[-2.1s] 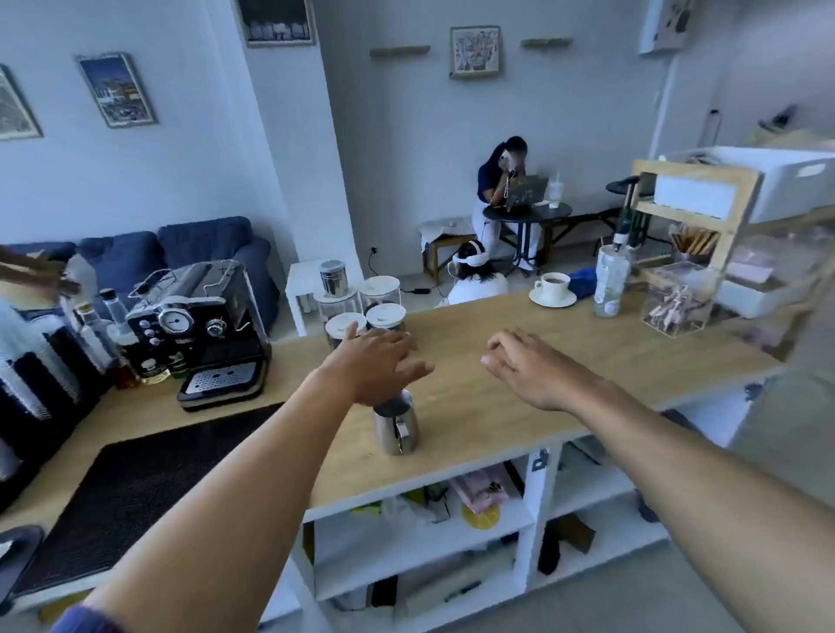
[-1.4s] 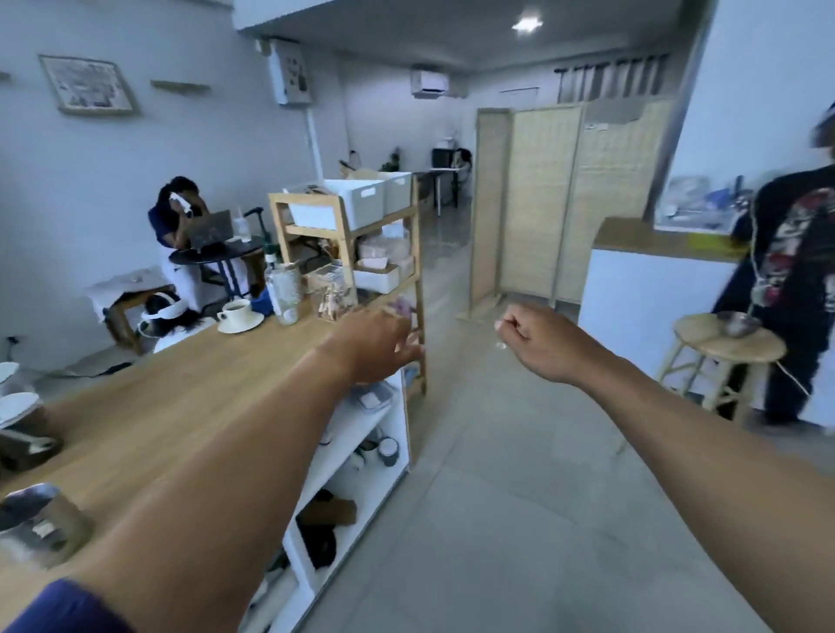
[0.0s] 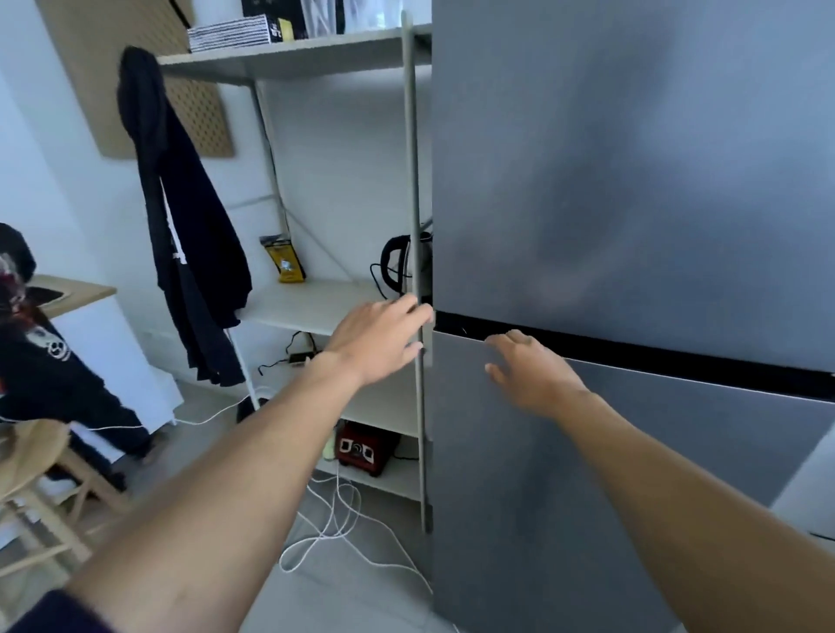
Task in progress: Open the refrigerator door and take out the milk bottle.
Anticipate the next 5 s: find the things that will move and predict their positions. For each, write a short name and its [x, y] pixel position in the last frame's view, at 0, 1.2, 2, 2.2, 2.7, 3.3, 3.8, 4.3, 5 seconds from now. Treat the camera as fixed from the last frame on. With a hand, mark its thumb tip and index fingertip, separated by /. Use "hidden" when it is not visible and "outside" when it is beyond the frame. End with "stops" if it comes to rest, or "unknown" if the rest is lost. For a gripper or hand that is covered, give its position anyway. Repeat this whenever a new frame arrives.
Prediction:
grey lower refrigerator door: [587, 502] [546, 479] [593, 609] outside outside outside outside stops
left hand: [422, 339]/[428, 314] [452, 304]/[480, 260] [486, 458]/[534, 430] [542, 555]/[593, 552] outside outside outside outside outside
right hand: [489, 363]/[490, 338] [486, 348]/[491, 341] [589, 487]/[631, 476] [731, 630]/[756, 593] outside unknown

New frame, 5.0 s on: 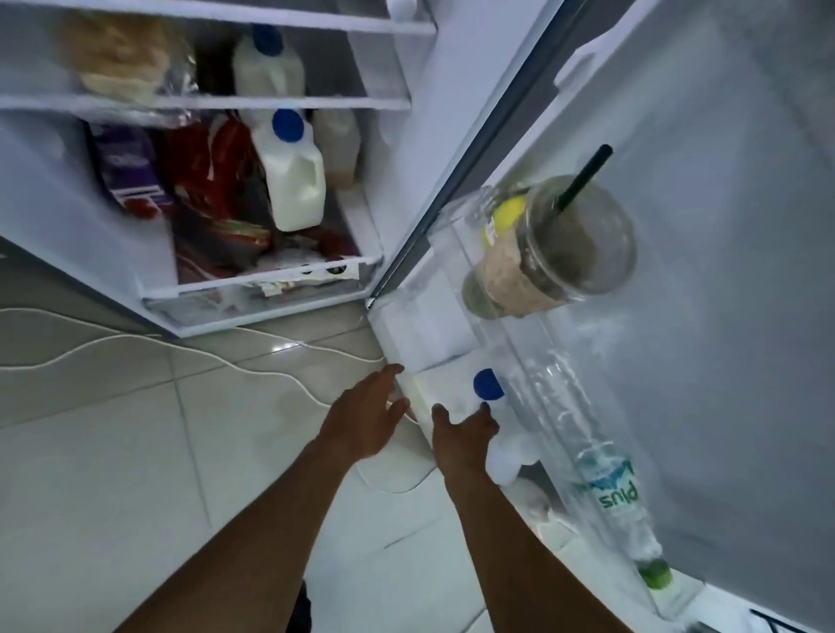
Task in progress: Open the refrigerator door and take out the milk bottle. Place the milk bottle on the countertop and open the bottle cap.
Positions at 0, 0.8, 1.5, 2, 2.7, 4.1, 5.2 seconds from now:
grey lower refrigerator door: [652, 326] [652, 326] [652, 326] [622, 353] [480, 331] [330, 147] hidden
white plastic milk bottle: [450, 392] [407, 361] hidden hidden hidden hidden hidden
blue bottle cap: [488, 384] [416, 354] hidden hidden hidden hidden hidden
left hand: [405, 399]/[400, 365] [379, 421]/[344, 332] unknown
right hand: [437, 406]/[485, 410] [423, 403]/[438, 380] unknown

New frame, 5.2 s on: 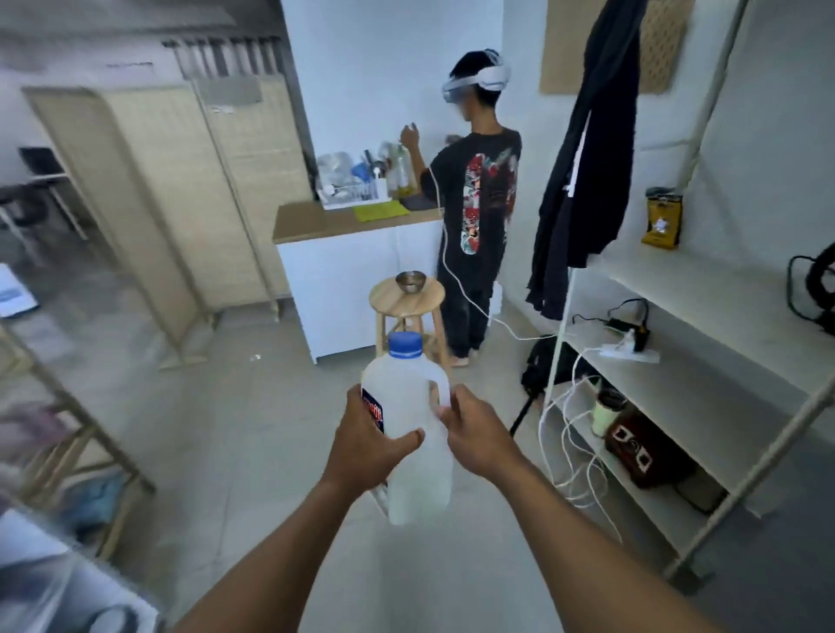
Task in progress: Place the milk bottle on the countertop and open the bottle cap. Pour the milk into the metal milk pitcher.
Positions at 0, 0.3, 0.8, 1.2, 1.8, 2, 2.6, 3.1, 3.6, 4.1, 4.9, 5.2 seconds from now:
white plastic milk bottle: [408, 433] [158, 510] outside outside hidden hidden hidden hidden hidden hidden hidden hidden
blue bottle cap: [406, 343] [125, 408] outside hidden hidden hidden hidden hidden hidden outside outside outside
left hand: [425, 436]/[381, 388] [180, 505]/[119, 473] outside unknown
right hand: [439, 406]/[441, 411] [198, 462]/[207, 472] outside outside unknown

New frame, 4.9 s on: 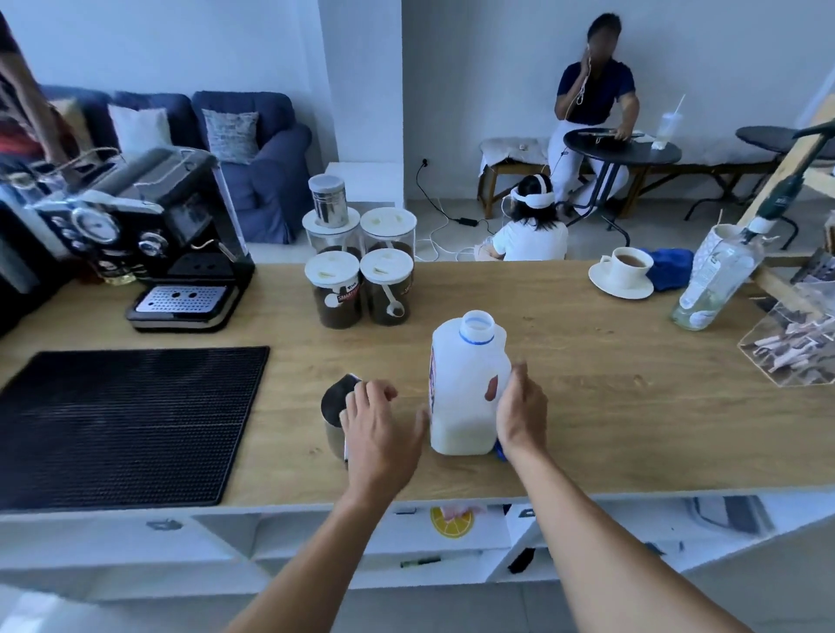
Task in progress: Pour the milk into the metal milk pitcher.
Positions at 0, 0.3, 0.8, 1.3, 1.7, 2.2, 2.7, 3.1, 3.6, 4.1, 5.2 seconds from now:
white plastic milk bottle: [467, 388] [455, 388] [433, 401] [426, 408] [424, 414] [430, 396] [429, 393] [431, 388] stops
left hand: [421, 410]/[393, 397] [349, 434]/[335, 454] [335, 417]/[338, 448] [336, 410]/[325, 442] [335, 412]/[325, 445] [336, 412]/[322, 444] [335, 410]/[320, 444] [336, 411]/[327, 446] [336, 412]/[323, 445] stops
right hand: [523, 361]/[492, 399] [507, 346]/[478, 393] [454, 314]/[469, 373] [390, 352]/[438, 367] [384, 365]/[427, 385] [367, 364]/[411, 375] [361, 358]/[407, 373] [362, 359]/[406, 371] [364, 359]/[409, 372] [363, 359]/[407, 371] [359, 359]/[404, 367]

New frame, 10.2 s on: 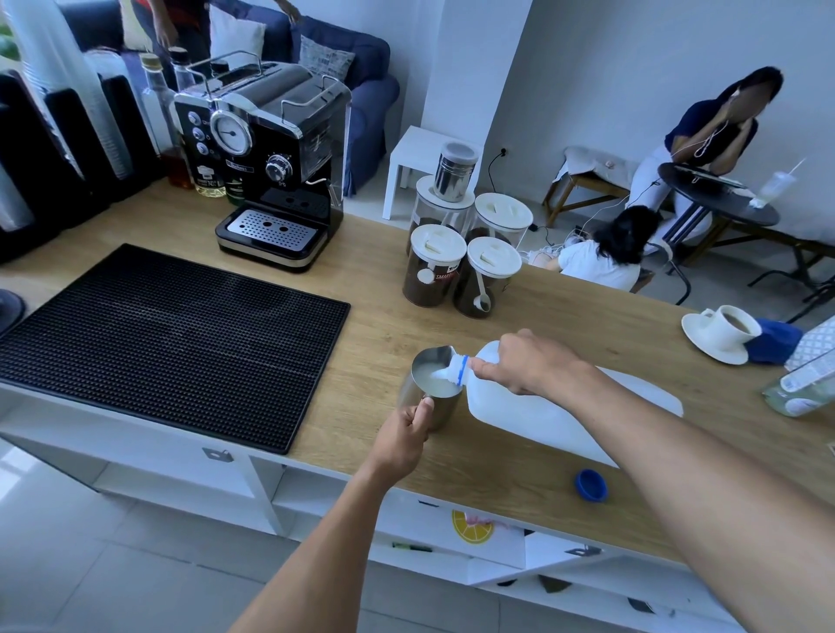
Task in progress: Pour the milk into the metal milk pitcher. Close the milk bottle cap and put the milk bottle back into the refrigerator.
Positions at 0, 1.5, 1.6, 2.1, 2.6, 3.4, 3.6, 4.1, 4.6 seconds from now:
white plastic milk bottle: [561, 405] [545, 434] [549, 414] [541, 398] [553, 407] [563, 408] stops
blue bottle cap: [591, 486] [591, 486] [591, 486] [591, 486] [591, 486] [587, 486] [607, 467] [636, 348] [605, 336]
left hand: [431, 398]/[413, 430] [432, 399]/[414, 430] [432, 399]/[415, 430] [431, 400]/[433, 442] [491, 408]/[446, 375] [577, 416]/[545, 344] [579, 414]/[544, 342] [591, 417]/[544, 344] [589, 419]/[540, 344]
right hand: [472, 354]/[520, 373] [516, 341]/[545, 381] [542, 323]/[562, 374] [576, 350]/[573, 396] [609, 379]/[580, 423] [584, 490]/[607, 476] [601, 468]/[613, 466] [641, 366]/[656, 307] [600, 360]/[602, 315]

